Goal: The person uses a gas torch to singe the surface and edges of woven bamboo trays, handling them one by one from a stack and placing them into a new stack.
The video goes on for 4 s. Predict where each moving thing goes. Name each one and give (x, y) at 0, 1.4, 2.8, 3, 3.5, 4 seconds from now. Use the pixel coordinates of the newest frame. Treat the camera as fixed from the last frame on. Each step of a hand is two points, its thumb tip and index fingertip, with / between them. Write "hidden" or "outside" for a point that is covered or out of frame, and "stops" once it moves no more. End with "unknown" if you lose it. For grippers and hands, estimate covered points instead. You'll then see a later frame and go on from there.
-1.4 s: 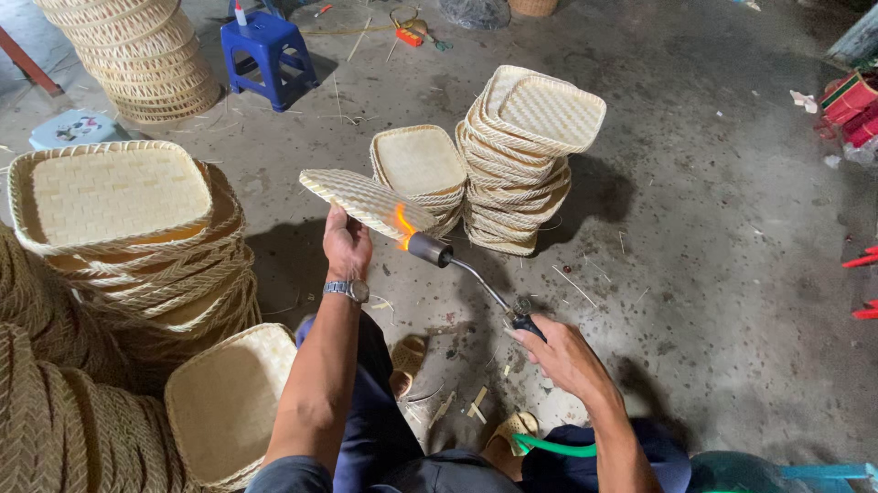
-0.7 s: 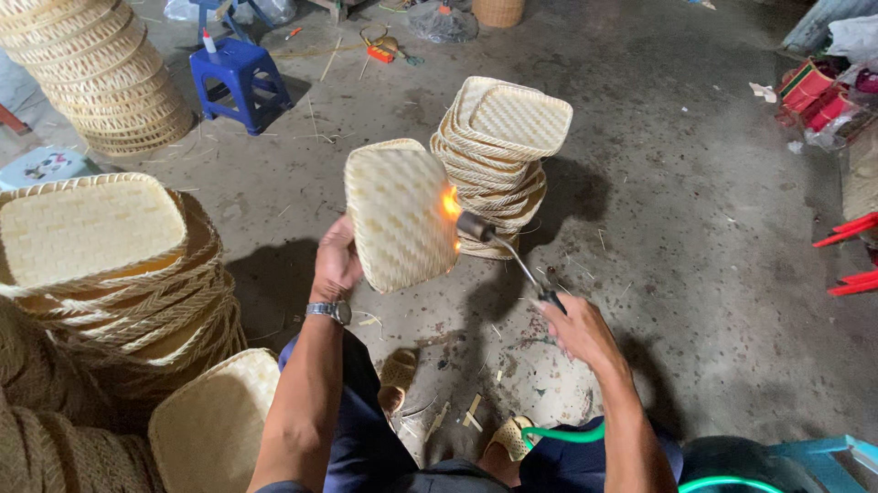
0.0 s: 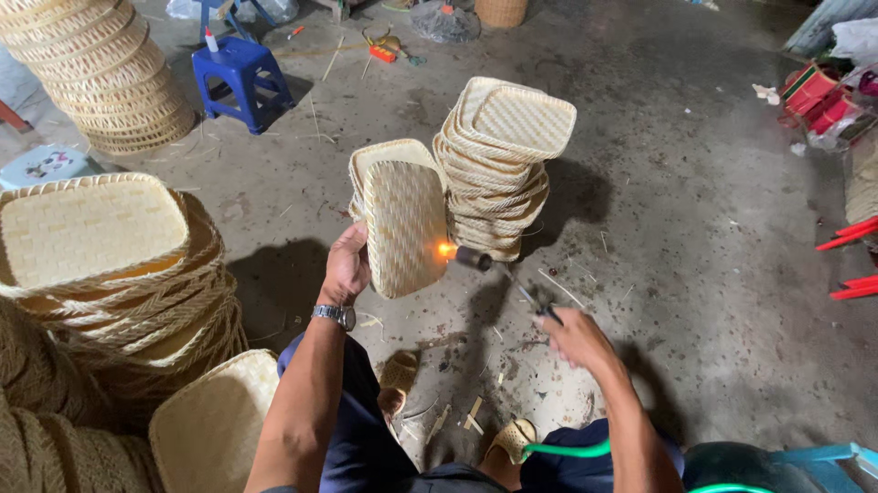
gas torch with green hose: (514, 281) (513, 237) (636, 227) (651, 238) (648, 254) (581, 240)
woven bamboo tray: (406, 229) (241, 406) (227, 396) stops
woven bamboo tray: (524, 120) (524, 120) (524, 120) (524, 120) (526, 120) (485, 102)
left hand: (363, 228)/(376, 220) (263, 469)/(278, 448) (485, 169)/(481, 175) (524, 142)/(527, 158) (528, 139)/(531, 152) (481, 164)/(483, 172)
right hand: (538, 321)/(544, 332) (538, 290)/(540, 302) (618, 284)/(610, 296) (628, 292)/(619, 307) (629, 309)/(622, 313) (587, 300)/(584, 299)

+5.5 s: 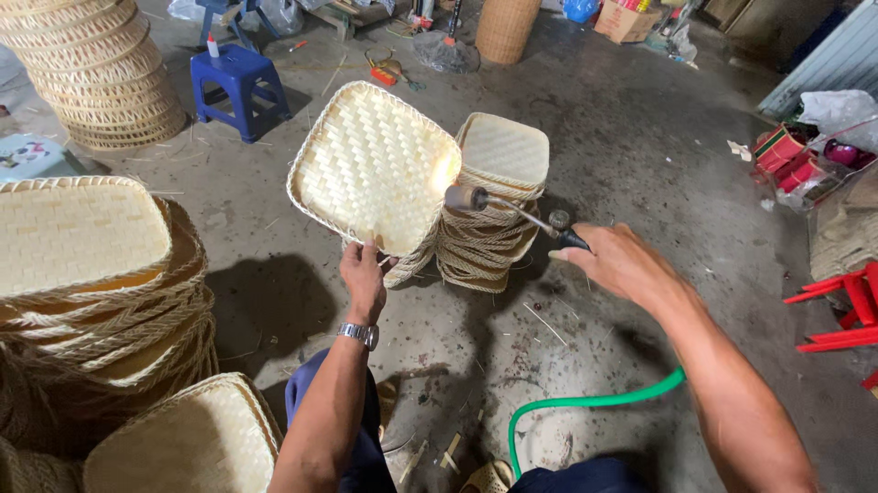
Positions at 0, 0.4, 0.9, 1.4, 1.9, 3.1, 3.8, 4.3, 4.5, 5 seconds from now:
gas torch with green hose: (521, 212) (543, 180) (574, 182) (500, 186) (500, 189) (541, 292) (520, 217) (541, 210) (579, 189) (617, 210)
woven bamboo tray: (373, 168) (388, 170) (426, 186) (456, 210) (450, 216) (430, 221) (466, 296) (500, 310) (503, 276) (433, 231)
left hand: (369, 238)/(377, 244) (368, 240)/(376, 237) (384, 239)/(390, 243) (405, 245)/(408, 241) (403, 247)/(401, 235) (366, 237)/(372, 234) (430, 260)/(434, 248) (430, 293)/(408, 260) (416, 314)/(406, 291) (375, 278)/(383, 263)
right hand: (556, 250)/(577, 245) (577, 226)/(599, 226) (596, 228)/(618, 227) (544, 236)/(559, 227) (543, 240)/(559, 227) (574, 342)/(582, 346) (536, 296)/(563, 282) (549, 278)/(571, 278) (569, 261)/(593, 265) (620, 283)/(616, 290)

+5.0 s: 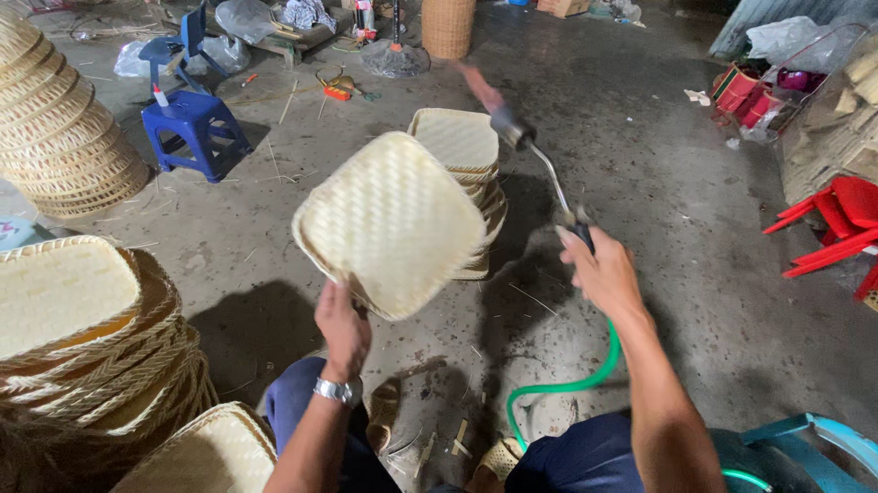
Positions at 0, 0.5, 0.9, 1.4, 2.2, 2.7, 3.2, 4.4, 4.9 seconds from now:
gas torch with green hose: (550, 171) (486, 270) (500, 243) (486, 235) (506, 264) (515, 234) (447, 226) (543, 273) (547, 281)
woven bamboo tray: (388, 225) (348, 202) (354, 211) (370, 219) (350, 213) (371, 232) (409, 248) (375, 261) (391, 281)
left hand: (341, 280)/(348, 265) (306, 259)/(310, 242) (302, 259)/(308, 249) (316, 259)/(320, 244) (294, 252)/(299, 238) (305, 252)/(314, 244) (350, 259)/(355, 252) (365, 236)/(372, 213) (374, 250)/(377, 230)
right hand: (565, 239)/(565, 246) (523, 313)/(532, 312) (532, 297)/(547, 298) (517, 283)/(530, 288) (548, 318)/(558, 329) (554, 284)/(562, 294) (494, 271)/(503, 281) (571, 331)/(572, 353) (573, 343)/(575, 364)

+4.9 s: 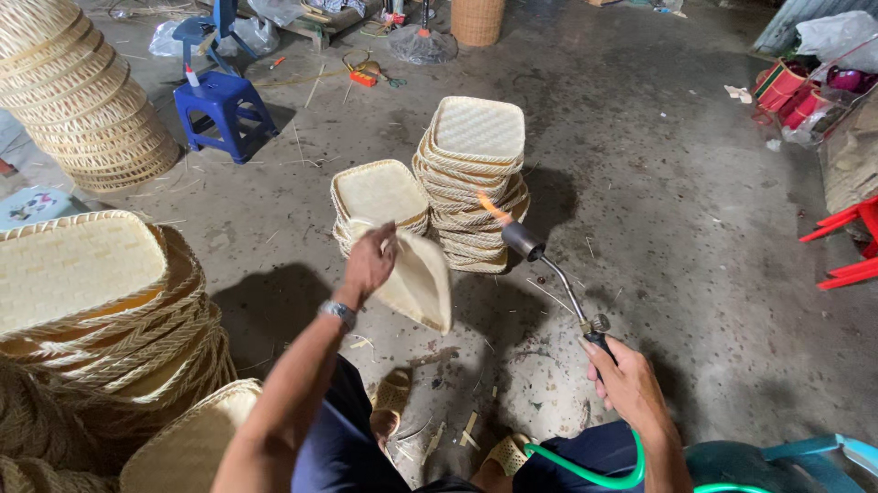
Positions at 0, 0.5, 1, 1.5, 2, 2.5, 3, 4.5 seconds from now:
gas torch with green hose: (564, 281) (503, 293) (516, 269) (491, 269) (463, 295) (504, 286) (534, 282) (532, 281)
woven bamboo tray: (405, 274) (418, 281) (410, 262) (423, 252) (382, 216) (356, 211) (370, 213) (402, 228)
left hand: (389, 242)/(393, 222) (403, 266)/(410, 260) (372, 257)/(379, 252) (371, 251)/(378, 243) (331, 236)/(340, 222) (295, 237)/(309, 218) (299, 229)/(314, 209) (343, 231)/(351, 225)
right hand: (588, 346)/(588, 368) (541, 349)/(545, 366) (541, 325)/(545, 343) (521, 326)/(518, 329) (506, 352)/(514, 353) (539, 348)/(543, 351) (571, 341)/(570, 338) (566, 332)/(573, 343)

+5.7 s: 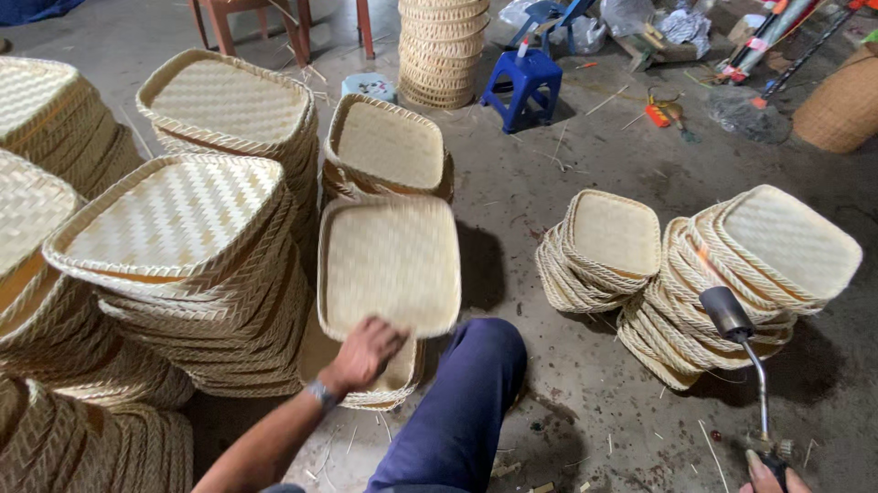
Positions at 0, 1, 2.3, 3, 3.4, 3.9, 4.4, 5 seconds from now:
gas torch with green hose: (761, 377) (767, 384) (867, 473) (790, 416) (755, 430) (780, 423) (840, 411) (859, 410)
woven bamboo tray: (388, 267) (368, 340) hidden hidden (421, 322) stops
woven bamboo tray: (787, 242) (787, 242) (794, 242) (780, 216) (715, 225) (700, 245) (696, 264) (699, 273)
left hand: (389, 343)/(411, 327) (385, 393)/(400, 358) (746, 269)/(748, 269) (704, 298)/(717, 289) (643, 311)/(654, 302) (619, 326)/(635, 316) (605, 340)/(616, 332) (605, 349)/(617, 342)
right hand: (740, 436)/(736, 441) (749, 468)/(735, 476) outside (771, 492)/(774, 492) outside outside outside outside

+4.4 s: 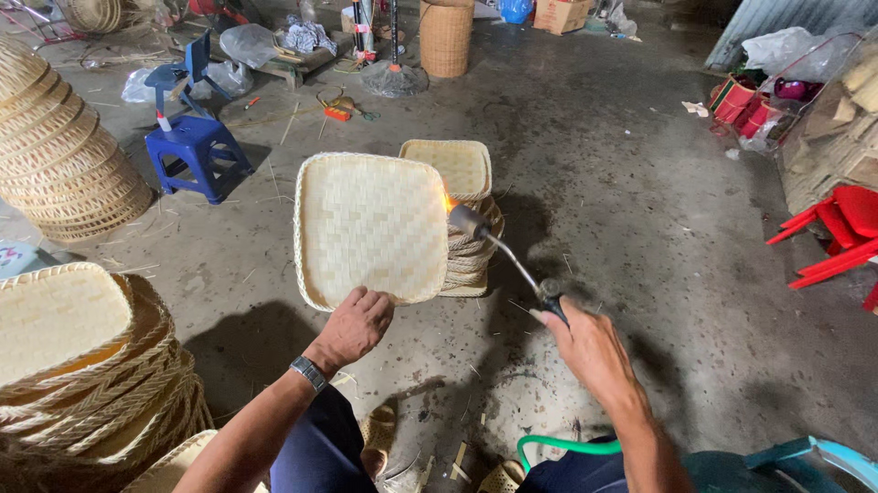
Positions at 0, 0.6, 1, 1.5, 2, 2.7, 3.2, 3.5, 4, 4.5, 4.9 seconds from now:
gas torch with green hose: (512, 256) (514, 250) (513, 242) (472, 234) (539, 231) (533, 231) (533, 243) (463, 306) (444, 327) (437, 347) (447, 334)
woven bamboo tray: (372, 230) (379, 235) (382, 240) (404, 253) (411, 271) (453, 333) (445, 355) (412, 310) (386, 270) (308, 241) (320, 246)
left hand: (383, 321)/(386, 309) (389, 327)/(393, 315) (396, 327)/(397, 317) (412, 342)/(413, 328) (443, 351)/(450, 335) (418, 319)/(414, 313) (390, 311)/(400, 305) (365, 304)/(374, 301) (339, 297)/(346, 288) (278, 286)/(284, 273) (285, 289)/(290, 277)
right hand: (547, 317)/(550, 312) (549, 300)/(553, 296) (542, 294)/(544, 289) (499, 287)/(508, 282) (513, 305)/(526, 321) (526, 314)/(538, 317) (536, 318)/(547, 324) (502, 364)/(505, 370) (475, 376)/(486, 374) (473, 400)/(482, 394) (477, 379)/(490, 378)

